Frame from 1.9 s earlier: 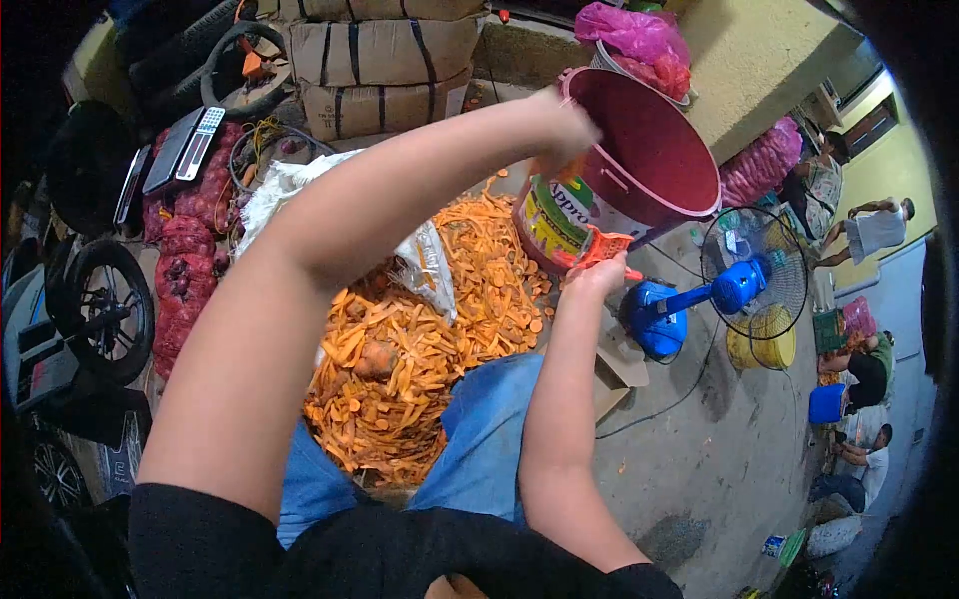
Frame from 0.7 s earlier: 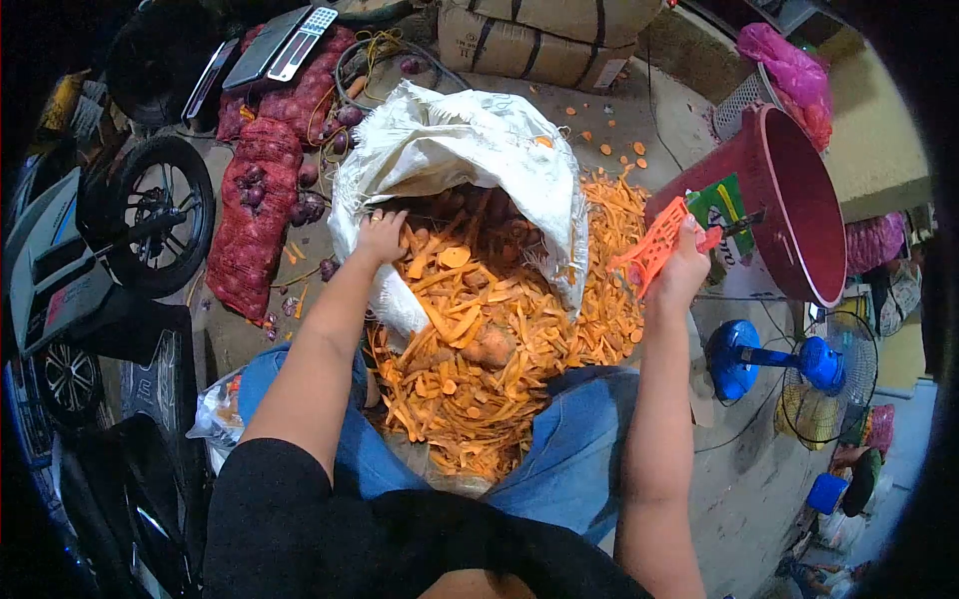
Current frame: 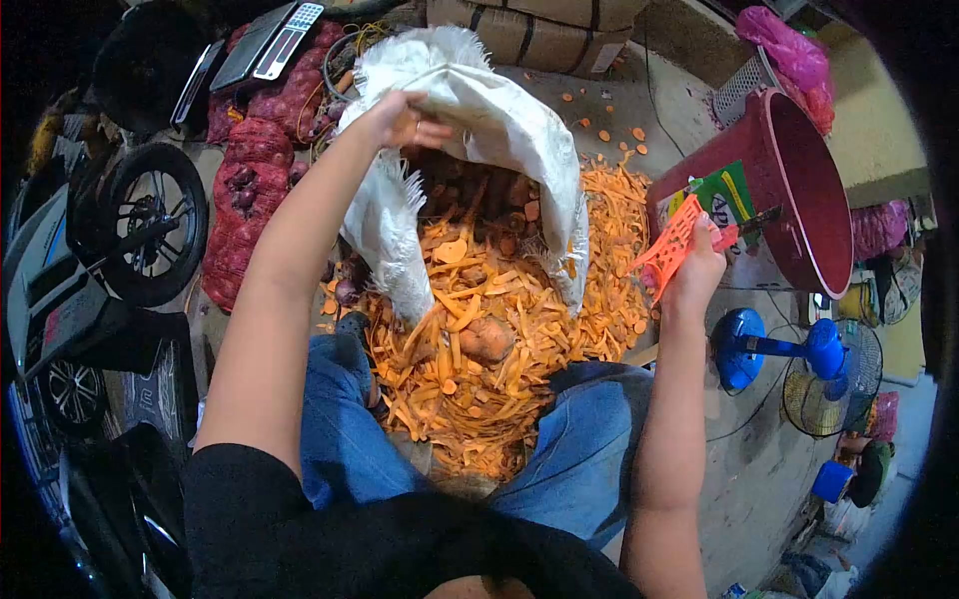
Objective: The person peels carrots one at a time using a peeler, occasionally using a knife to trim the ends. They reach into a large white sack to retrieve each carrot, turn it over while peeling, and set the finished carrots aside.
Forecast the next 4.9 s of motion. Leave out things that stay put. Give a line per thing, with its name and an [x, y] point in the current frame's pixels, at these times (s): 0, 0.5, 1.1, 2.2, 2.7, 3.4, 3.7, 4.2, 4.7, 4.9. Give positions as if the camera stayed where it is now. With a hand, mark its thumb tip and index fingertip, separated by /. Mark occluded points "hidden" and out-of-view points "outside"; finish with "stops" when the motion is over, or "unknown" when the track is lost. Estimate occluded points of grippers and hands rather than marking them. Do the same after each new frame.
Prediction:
orange plastic peeler: [670, 247] [681, 255] [685, 263] [695, 269] [675, 267] [584, 253] [513, 272] [644, 218] [580, 223] [657, 216]
red-handled knife: [740, 229] [749, 237] [754, 244] [764, 253] [740, 252] [664, 209] [575, 206] [709, 209] [637, 203] [715, 211]
large thick carrot: hidden hidden hidden hidden [480, 257] [505, 290] [508, 312] [516, 323] [523, 327] [529, 324]
left hand: [423, 93]/[431, 106] [451, 159]/[449, 148] [446, 197]/[447, 191] [436, 198]/[441, 188] [459, 213]/[500, 235] [499, 252]/[530, 274] [490, 248]/[527, 256] [519, 290]/[543, 319] [521, 273]/[546, 300] [530, 287]/[550, 317]
right hand: [704, 216]/[693, 213] [712, 223]/[700, 219] [721, 230]/[710, 228] [733, 239]/[722, 236] [710, 238]/[701, 240] [622, 207]/[601, 216] [548, 210]/[543, 222] [679, 194]/[663, 203] [623, 192]/[619, 202] [686, 198]/[671, 205]

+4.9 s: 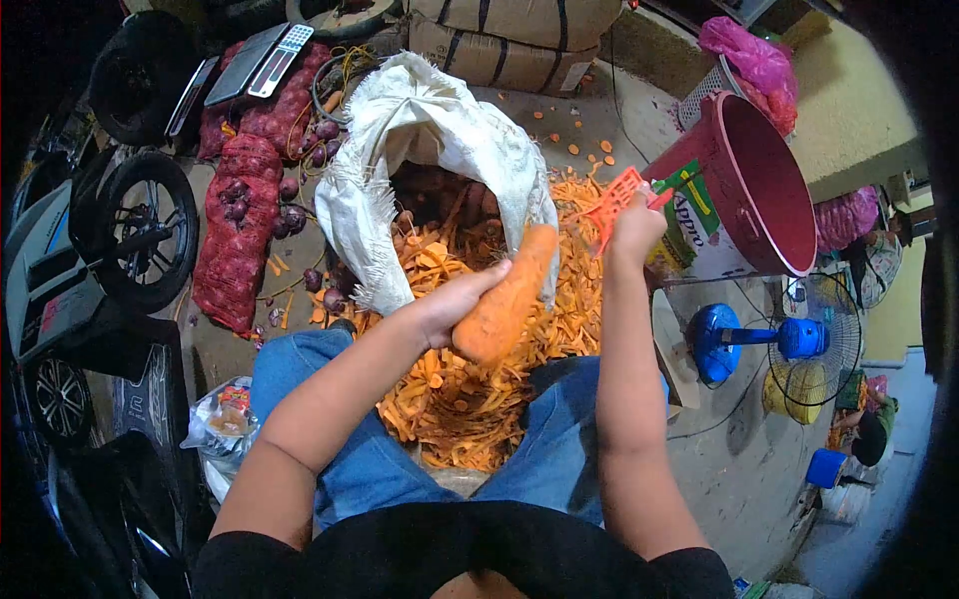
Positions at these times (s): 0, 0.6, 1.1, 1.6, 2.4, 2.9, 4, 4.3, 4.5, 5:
orange plastic peeler: [614, 205] [610, 204] [505, 252] [545, 212] [496, 245] [631, 202] [499, 252] [628, 202] [569, 203] [626, 201]
red-handled knife: [665, 196] [662, 194] [548, 204] [614, 177] [560, 187] [679, 201] [548, 208] [677, 200] [644, 183] [679, 196]
large thick carrot: [506, 295] [514, 299] [497, 291] [490, 265] [491, 285] [525, 310] [493, 292] [523, 302] [495, 273] [514, 291]
left hand: [506, 261]/[525, 289] [509, 261]/[525, 289] [496, 248]/[517, 260] [488, 238]/[512, 257] [479, 235]/[513, 244] [521, 280]/[538, 312] [486, 233]/[513, 247] [514, 264]/[532, 289] [493, 244]/[518, 267] [507, 256]/[528, 291]
right hand: [638, 187]/[626, 195] [636, 182]/[625, 191] [545, 196]/[543, 204] [582, 172]/[567, 182] [530, 188]/[524, 198] [654, 185]/[642, 194] [533, 199]/[532, 206] [652, 181]/[647, 187] [610, 176]/[601, 178] [648, 179]/[638, 186]

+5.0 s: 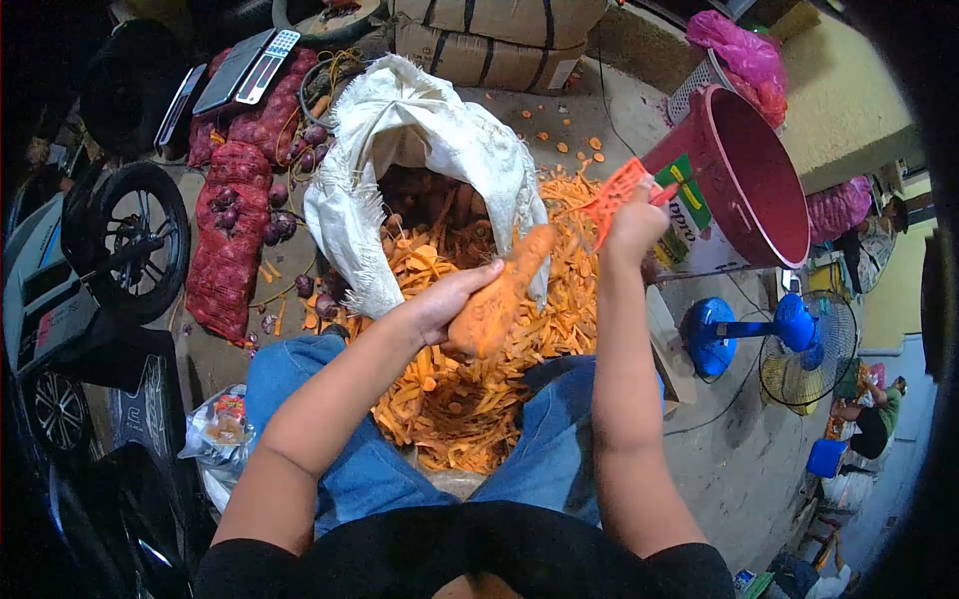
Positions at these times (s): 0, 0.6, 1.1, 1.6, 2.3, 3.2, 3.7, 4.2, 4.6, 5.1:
orange plastic peeler: [614, 198] [621, 200] [492, 245] [600, 201] [493, 249] [510, 223] [553, 204] [523, 241] [513, 274] [520, 281]
red-handled knife: [668, 192] [670, 197] [539, 205] [673, 183] [546, 203] [559, 200] [617, 177] [547, 197] [495, 223] [507, 235]
large thick carrot: [502, 292] [514, 301] [483, 286] [491, 274] [481, 290] [482, 299] [465, 253] [454, 243] [451, 223] [473, 285]
left hand: [494, 257]/[517, 291] [510, 271]/[523, 283] [475, 236]/[503, 250] [486, 246]/[509, 266] [477, 244]/[504, 262] [478, 257]/[502, 278] [463, 224]/[480, 243] [454, 215]/[472, 232] [452, 257]/[443, 230] [465, 298]/[472, 268]
right hand: [636, 175]/[626, 182] [646, 179]/[639, 187] [525, 196]/[522, 207] [641, 175]/[624, 180] [532, 195]/[529, 206] [550, 188]/[546, 199] [588, 170]/[575, 186] [529, 195]/[534, 203] [514, 244]/[517, 236] [510, 247]/[514, 245]

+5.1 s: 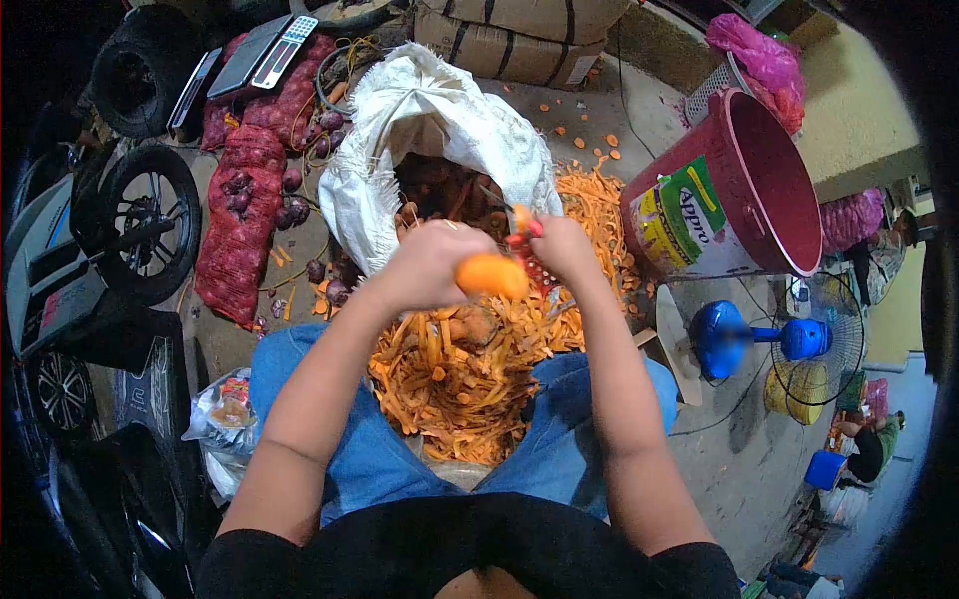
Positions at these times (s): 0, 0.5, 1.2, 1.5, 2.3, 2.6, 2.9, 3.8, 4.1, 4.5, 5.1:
orange plastic peeler: [536, 274] [487, 304] [550, 228] [593, 202] [604, 206] [545, 264] [543, 271] [488, 321] [475, 325] [543, 231] [598, 209]
red-handled knife: [524, 228] [509, 196] [531, 206] [649, 190] [659, 176] [538, 221] [528, 235] hidden hidden [581, 172] [652, 189]
large thick carrot: [491, 276] [486, 244] [507, 254] [501, 246] [507, 242] [472, 208] [491, 226] [504, 255] [489, 233] [512, 256] [505, 255]
left hand: [483, 288]/[491, 258] [511, 264]/[500, 223] [498, 301]/[496, 260] [491, 285]/[473, 251] [499, 288]/[492, 238] [487, 250]/[476, 192] [486, 265]/[489, 217] [523, 305]/[519, 239] [519, 283]/[499, 215] [463, 224]/[506, 236] [486, 236]/[518, 255]
right hand: [527, 240]/[531, 237] [481, 232]/[467, 238] [541, 195]/[538, 203] [615, 179]/[610, 190] [640, 172]/[632, 180] [551, 234]/[550, 221] [545, 244]/[549, 234] [472, 280]/[470, 263] [454, 266]/[444, 247] [548, 190]/[541, 198] [630, 177]/[612, 185]

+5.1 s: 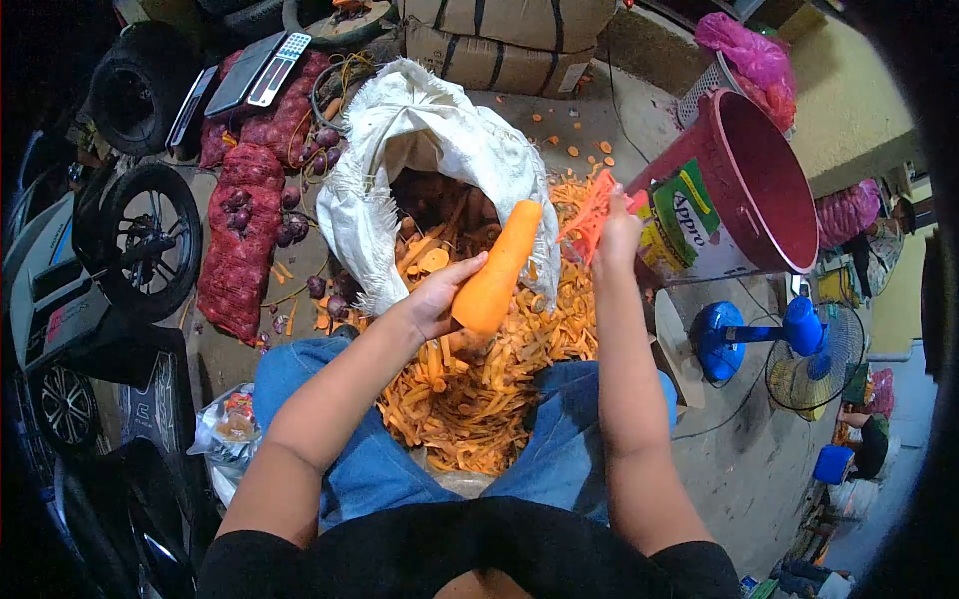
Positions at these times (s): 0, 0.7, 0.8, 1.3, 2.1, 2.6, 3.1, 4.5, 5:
orange plastic peeler: [589, 219] [645, 214] [698, 224] [789, 287] [709, 222] [684, 229] [677, 226] [667, 222] [658, 222]
red-handled knife: [641, 196] [712, 186] [764, 211] [825, 320] [766, 221] [741, 206] [731, 202] [718, 192] [715, 190]
large thick carrot: [498, 268] [484, 270] [473, 303] [777, 194] hidden hidden hidden hidden hidden
left hand: [478, 250]/[511, 267] [479, 257]/[500, 272] [488, 291]/[485, 302] [772, 202]/[751, 173] [456, 225]/[460, 210] unknown
right hand: [619, 184]/[602, 194] [681, 180]/[673, 191] [737, 197]/[728, 200] [823, 293]/[809, 288] [742, 205]/[731, 208] [715, 198]/[707, 201] [703, 196]/[695, 200] [691, 189]/[685, 194] [685, 188]/[676, 194]

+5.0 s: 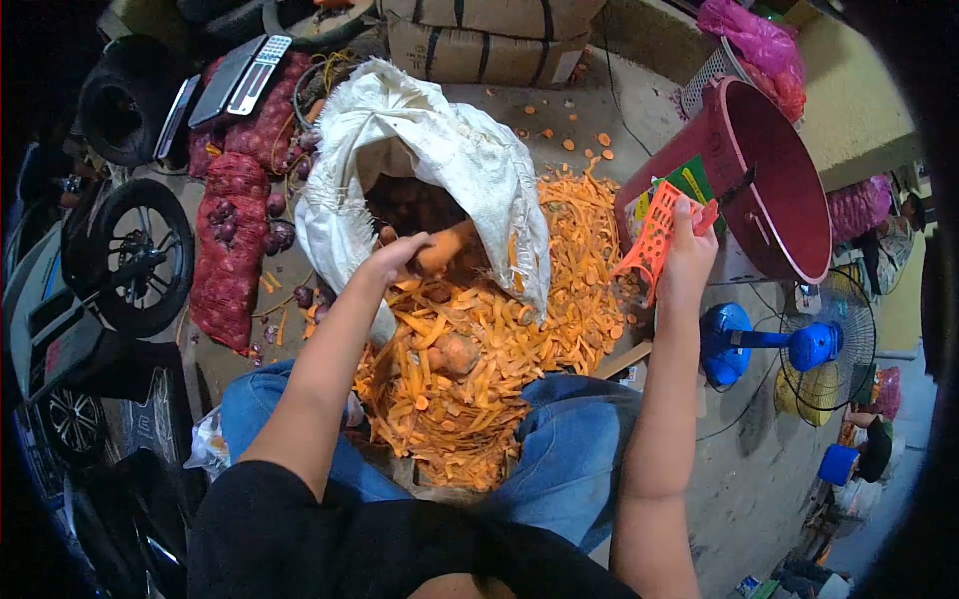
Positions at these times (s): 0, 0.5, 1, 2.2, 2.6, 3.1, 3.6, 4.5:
orange plastic peeler: [650, 240] [587, 269] [503, 275] [605, 222] [442, 289] [595, 222] [562, 219] [524, 226]
red-handled knife: [719, 202] [665, 224] [574, 212] [663, 217] [508, 214] [660, 215] [620, 207] [605, 190]
large thick carrot: [445, 246] [442, 291] [428, 306] [447, 339] [443, 325] [452, 321] [467, 336] [421, 291]
left hand: [433, 240]/[441, 245] [399, 288]/[461, 275] [416, 279]/[452, 285] [436, 311]/[465, 326] [433, 271]/[466, 279] [449, 296]/[479, 316] [459, 303]/[485, 324] [409, 263]/[445, 276]
right hand: [683, 200]/[672, 205] [631, 217]/[609, 221] [534, 223]/[517, 237] [634, 199]/[613, 211] [476, 228]/[471, 246] [630, 198]/[612, 209] [591, 200]/[589, 211] [565, 186]/[547, 196]

